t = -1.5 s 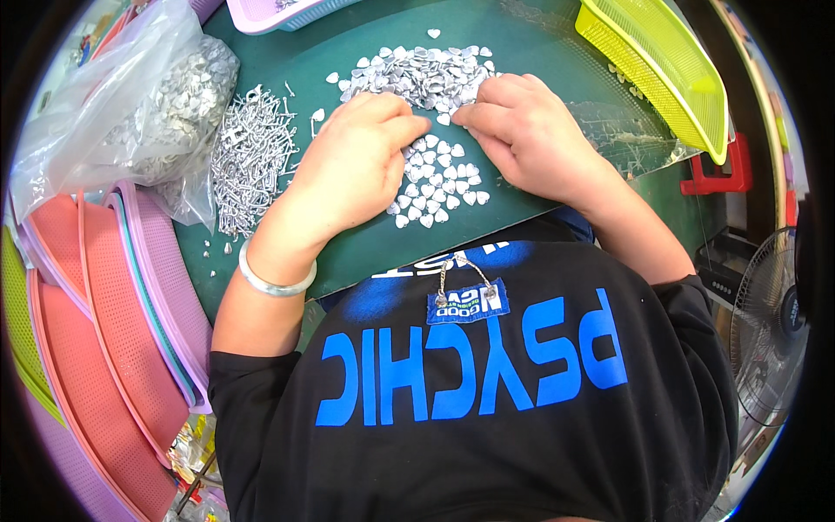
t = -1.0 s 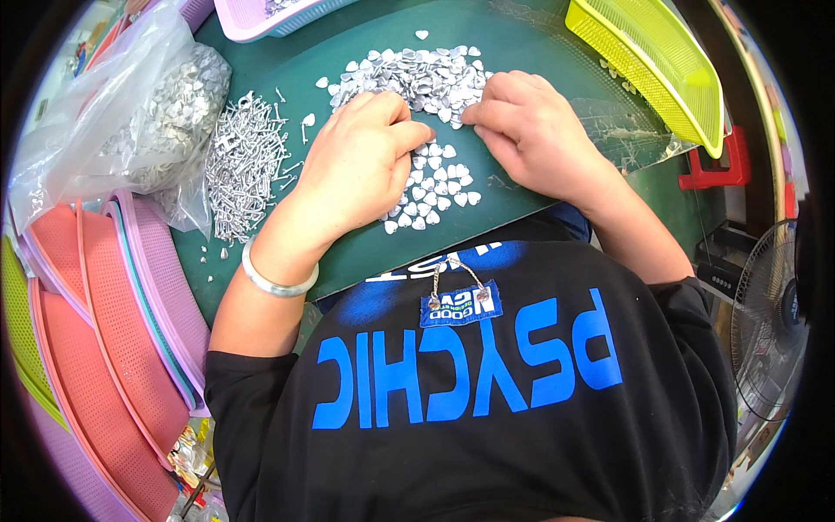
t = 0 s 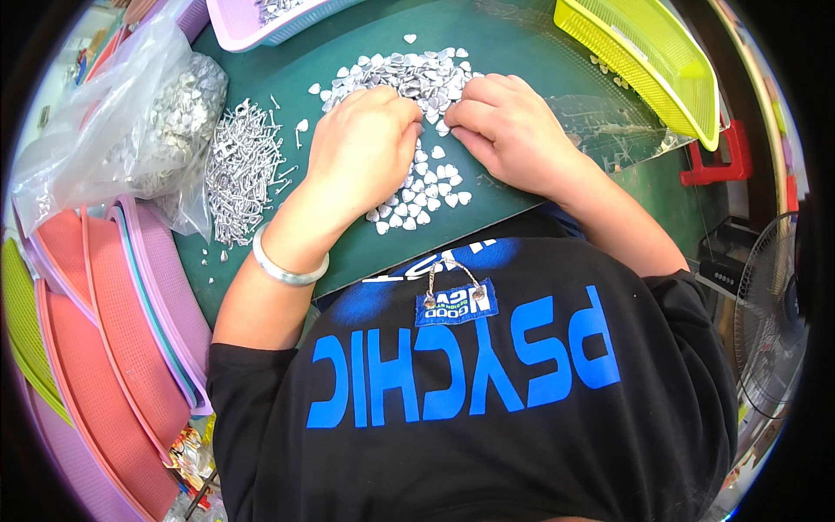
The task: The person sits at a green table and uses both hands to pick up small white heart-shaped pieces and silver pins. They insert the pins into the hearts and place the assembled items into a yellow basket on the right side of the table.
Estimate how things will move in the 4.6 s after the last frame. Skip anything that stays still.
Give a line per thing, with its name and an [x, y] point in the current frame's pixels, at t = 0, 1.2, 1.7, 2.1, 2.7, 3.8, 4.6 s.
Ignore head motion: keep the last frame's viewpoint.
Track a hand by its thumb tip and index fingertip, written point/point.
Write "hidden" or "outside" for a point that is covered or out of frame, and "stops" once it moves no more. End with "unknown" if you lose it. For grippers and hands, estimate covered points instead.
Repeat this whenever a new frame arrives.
left hand: [412, 127]/[412, 119] [403, 136]/[425, 125] [406, 134]/[428, 121] [406, 135]/[427, 124] [420, 150]/[445, 143] [422, 127]/[440, 121] [414, 126]/[432, 119]
right hand: [457, 131]/[454, 125] [460, 141]/[463, 140] [481, 121]/[471, 110] [484, 123]/[473, 112] [503, 132]/[485, 127] [474, 122]/[468, 111] [460, 124]/[462, 117]

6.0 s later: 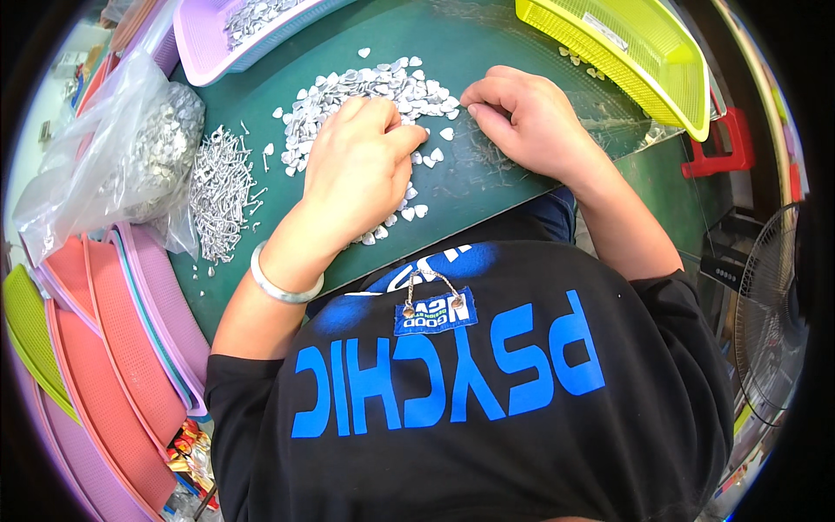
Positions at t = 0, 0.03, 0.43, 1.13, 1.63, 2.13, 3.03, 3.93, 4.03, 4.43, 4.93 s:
small white heart piece: [453, 114] [453, 114] [453, 114] [451, 103] [464, 84] hidden hidden hidden hidden hidden hidden
left hand: [401, 147]/[421, 134] [400, 149]/[422, 135] [409, 157]/[429, 146] [407, 132]/[434, 114] [405, 158]/[432, 144] [394, 144]/[418, 130] [397, 146]/[424, 131] [433, 118]/[435, 108] [433, 129]/[435, 121] [406, 134]/[416, 122] [397, 133]/[407, 119]
right hand: [477, 109]/[470, 103] [478, 111]/[471, 104] [467, 129]/[460, 120] [463, 104]/[460, 97] [467, 79]/[462, 82] [463, 91]/[451, 85] [433, 74]/[432, 72] [466, 107]/[461, 103] [462, 92]/[451, 86] [462, 97]/[446, 91] [437, 75]/[428, 70]

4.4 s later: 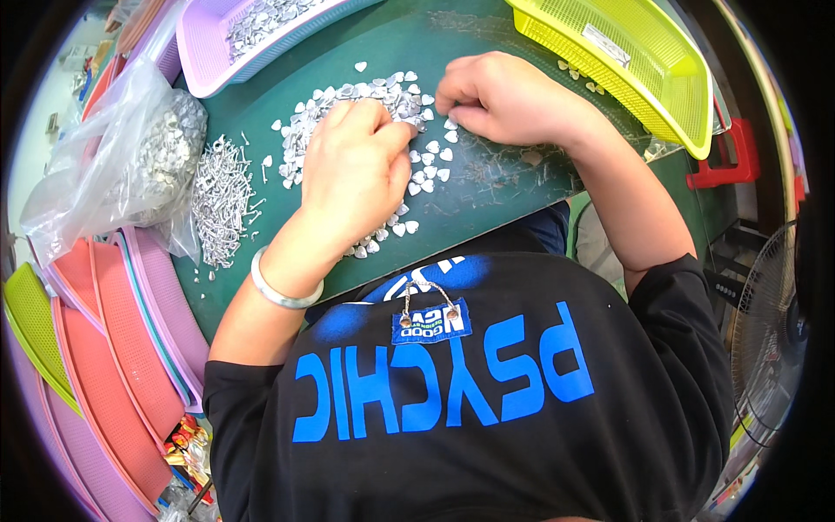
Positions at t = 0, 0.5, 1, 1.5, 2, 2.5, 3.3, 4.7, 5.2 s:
left hand: [400, 149]/[410, 137] [392, 148]/[402, 135] [394, 145]/[411, 131] [395, 123]/[401, 111] [276, 131]/[275, 127] [199, 205]/[193, 192] [379, 166]/[395, 144] [409, 158]/[412, 151] [390, 172]/[398, 153]
right hand: [458, 112]/[442, 105] [433, 89]/[425, 84] [453, 101]/[432, 97] [430, 114]/[431, 110] [460, 101]/[450, 94] [468, 128]/[451, 116] [440, 128]/[425, 120] [471, 127]/[459, 118] [447, 131]/[437, 127]

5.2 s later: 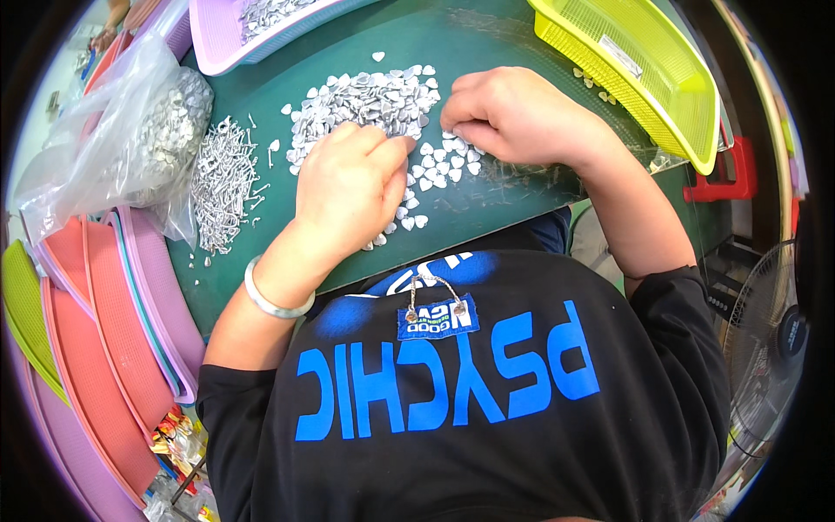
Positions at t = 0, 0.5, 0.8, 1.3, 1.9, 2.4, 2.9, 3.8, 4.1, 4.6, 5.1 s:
left hand: [401, 165]/[411, 147] [399, 148]/[405, 134] [406, 139]/[409, 130] [400, 169]/[397, 157] [398, 174]/[394, 161] [395, 173]/[392, 157] [392, 174]/[401, 152] [388, 165]/[392, 153] [390, 161]/[400, 145] [398, 165]/[405, 152] [397, 161]/[404, 148]
right hand: [461, 128]/[451, 123] [442, 116]/[444, 113] [457, 106]/[447, 104] [458, 110]/[445, 108] [466, 121]/[468, 117] [474, 113]/[460, 101] [446, 130]/[425, 124] [432, 129]/[428, 131] [449, 122]/[444, 122] [451, 133]/[452, 131] [452, 135]/[454, 135]

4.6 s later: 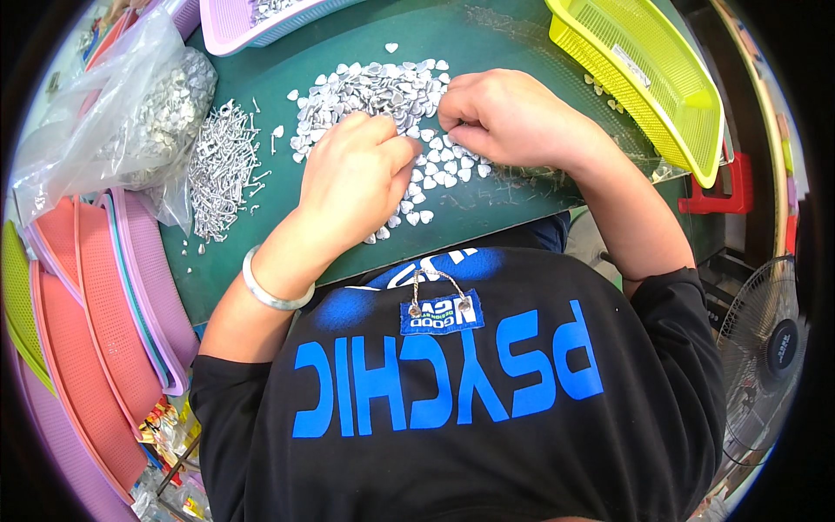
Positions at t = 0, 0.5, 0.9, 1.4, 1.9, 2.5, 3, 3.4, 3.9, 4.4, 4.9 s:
left hand: [405, 159]/[413, 146] [404, 155]/[413, 142] [411, 147]/[409, 142] [389, 156]/[400, 144] [398, 155]/[418, 134] [390, 149]/[411, 128] [413, 140]/[428, 120] [425, 135]/[423, 127] [413, 140]/[407, 139] [419, 151]/[420, 143] [390, 162]/[400, 147]
right hand: [461, 130]/[462, 128] [462, 132]/[464, 133] [461, 136]/[463, 135] [476, 135]/[468, 129] [474, 115]/[455, 104] [460, 120]/[442, 109] [475, 111]/[462, 100] [473, 116]/[467, 110] [445, 128]/[451, 124] [466, 99]/[457, 98] [437, 121]/[429, 113]

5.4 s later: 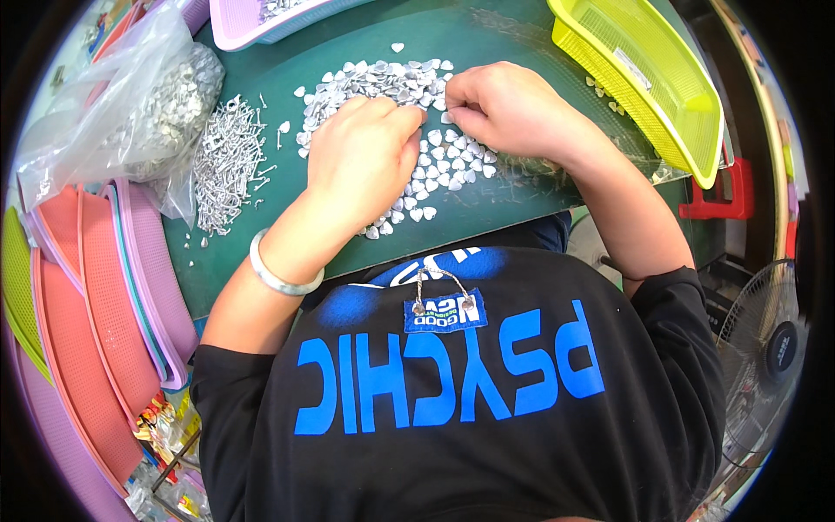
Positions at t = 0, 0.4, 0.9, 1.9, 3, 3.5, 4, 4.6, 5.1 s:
left hand: [411, 136]/[416, 124] [421, 147]/[422, 135] [430, 146]/[421, 140] [405, 162]/[425, 141] [355, 174]/[368, 166] [336, 106]/[347, 94] [306, 94]/[319, 84] [297, 95]/[307, 83] [302, 91]/[311, 80]
right hand: [459, 112]/[458, 112] [464, 118]/[449, 113] [462, 105]/[447, 94] [457, 117]/[450, 114] [455, 144]/[462, 139] [463, 146]/[464, 141] [469, 142]/[476, 136] outside outside

